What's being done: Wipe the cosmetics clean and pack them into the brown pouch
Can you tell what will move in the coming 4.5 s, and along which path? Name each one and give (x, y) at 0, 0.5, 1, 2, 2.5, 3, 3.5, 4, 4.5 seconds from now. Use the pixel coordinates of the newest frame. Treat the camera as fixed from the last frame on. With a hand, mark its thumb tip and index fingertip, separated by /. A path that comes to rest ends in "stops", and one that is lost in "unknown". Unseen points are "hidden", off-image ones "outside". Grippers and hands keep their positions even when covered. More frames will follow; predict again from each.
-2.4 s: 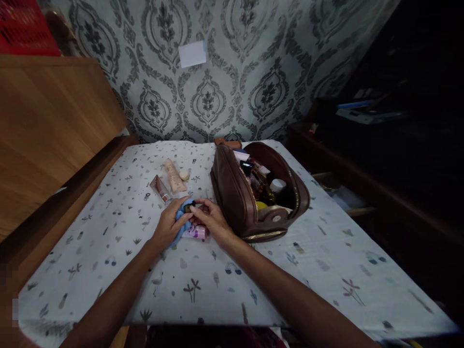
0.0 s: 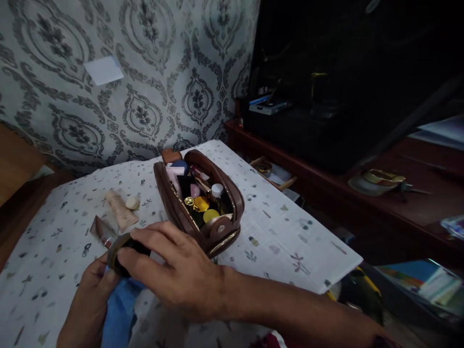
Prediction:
blue cleaning cloth: (166, 252) (192, 242) (187, 248) (184, 258) (186, 252) (188, 246) stops
small jar with black lid: (128, 256) (206, 189) (199, 207) (192, 217) hidden hidden hidden hidden hidden
right hand: (134, 270)/(115, 257) (209, 196)/(203, 174) (203, 211)/(194, 207) (198, 215)/(200, 220) (195, 211)/(197, 219) (179, 221)/(182, 220) (187, 204)/(181, 205) (175, 178)/(172, 181) (170, 182)/(167, 182)

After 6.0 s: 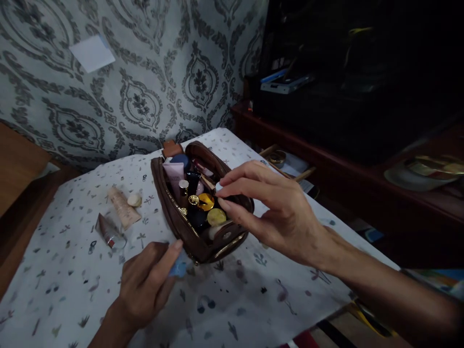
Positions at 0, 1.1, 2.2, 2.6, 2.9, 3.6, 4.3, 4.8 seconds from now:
blue cleaning cloth: (178, 268) (127, 233) (130, 291) (131, 290) (133, 292) (131, 301) (129, 307) (135, 294)
round cream-yellow jar: (134, 199) hidden (156, 244) (157, 246) (159, 246) (159, 249) (147, 262) (142, 276)
left hand: (167, 261)/(177, 243) (136, 205)/(137, 194) (146, 265)/(150, 243) (141, 263)/(151, 246) (136, 261)/(151, 246) (138, 265)/(149, 246) (131, 265)/(148, 251) (132, 277)/(145, 255)
right hand: (225, 198)/(218, 203) (146, 293)/(143, 299) (144, 260)/(149, 256) (142, 272)/(147, 253) (144, 270)/(144, 249) (144, 272)/(144, 252) (146, 284)/(135, 265) (142, 291)/(138, 268)

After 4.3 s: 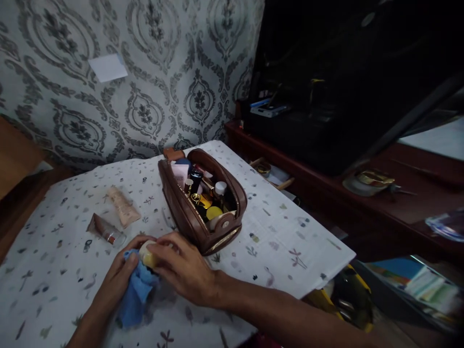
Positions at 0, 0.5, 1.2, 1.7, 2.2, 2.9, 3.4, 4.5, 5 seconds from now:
blue cleaning cloth: (136, 290) (143, 278) (141, 282) (142, 291) (160, 273) (188, 247) (187, 248) (110, 275) (112, 273)
round cream-yellow jar: (149, 255) (148, 263) (147, 264) (145, 263) (184, 229) (208, 192) (199, 204) stops
left hand: (141, 250)/(152, 243) (143, 259)/(149, 247) (144, 258)/(149, 252) (134, 268)/(146, 254) unknown
right hand: (153, 269)/(145, 250) (149, 275)/(145, 255) (150, 275)/(149, 262) (153, 270)/(151, 254) (191, 243)/(177, 220) (211, 200)/(202, 187) (203, 210)/(202, 210) unknown

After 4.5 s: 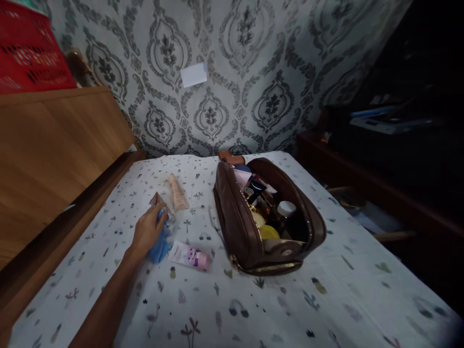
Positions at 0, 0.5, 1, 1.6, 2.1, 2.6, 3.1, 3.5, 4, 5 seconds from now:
blue cleaning cloth: (160, 246) (160, 245) (157, 240) (163, 219) (162, 222) (157, 231) (157, 236) (165, 250) (178, 251) (170, 241)
brown tube with silver cap: (162, 208) (162, 206) (162, 207) (171, 208) (170, 210) (160, 218) (160, 227) (175, 242) (189, 242) (188, 233)
left hand: (166, 212)/(168, 206) (164, 212)/(165, 206) (160, 207)/(160, 203) (182, 191)/(173, 189) (181, 191)/(169, 184) (161, 204)/(159, 211) (161, 208)/(160, 221) (175, 217)/(173, 230) (180, 226)/(182, 210) (167, 234)/(168, 226)

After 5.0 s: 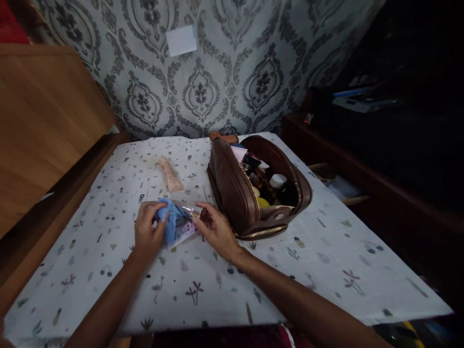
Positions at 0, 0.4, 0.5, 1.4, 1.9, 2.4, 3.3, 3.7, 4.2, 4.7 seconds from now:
blue cleaning cloth: (170, 219) (185, 214) (183, 214) (178, 219) (166, 213) (163, 207) (167, 211) stops
brown tube with silver cap: (186, 211) (180, 210) (179, 211) (186, 221) (180, 214) (178, 218) (180, 221) (182, 217) (182, 221) (183, 222)
left hand: (166, 214)/(166, 206) (182, 224)/(193, 208) (180, 223)/(190, 206) (172, 225)/(185, 210) (158, 217)/(171, 201) (160, 214)/(172, 200) (170, 223)/(178, 208) (169, 220)/(175, 208) stops
right hand: (194, 219)/(192, 205) (193, 223)/(190, 211) (191, 223)/(190, 210) (188, 227)/(188, 209) (190, 224)/(186, 212) (191, 229)/(181, 220) (192, 227)/(186, 216) (189, 225)/(189, 210) (189, 228)/(183, 216) (187, 229)/(194, 202)

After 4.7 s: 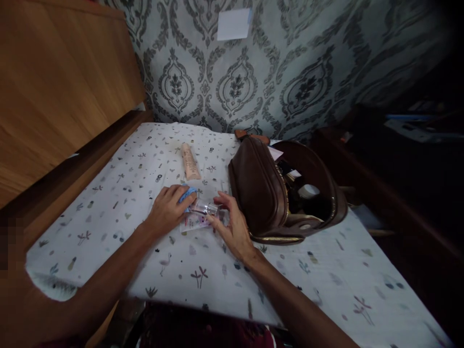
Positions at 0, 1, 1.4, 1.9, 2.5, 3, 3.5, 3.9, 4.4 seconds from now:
blue cleaning cloth: (187, 196) (189, 196) (188, 194) (187, 193) (188, 195) (190, 194) (194, 203) (180, 206) (176, 206)
left hand: (186, 203)/(194, 196) (189, 204)/(196, 197) (188, 202)/(194, 195) (189, 202)/(193, 194) (188, 204)/(195, 196) (194, 207)/(199, 196) (202, 219)/(202, 200) (193, 216)/(186, 202) (180, 188)/(179, 196)
right hand: (206, 216)/(216, 192) (213, 213)/(212, 202) (208, 215)/(210, 203) (207, 215)/(212, 202) (211, 211)/(214, 211) (209, 214)/(213, 207) (205, 219)/(206, 209) stops

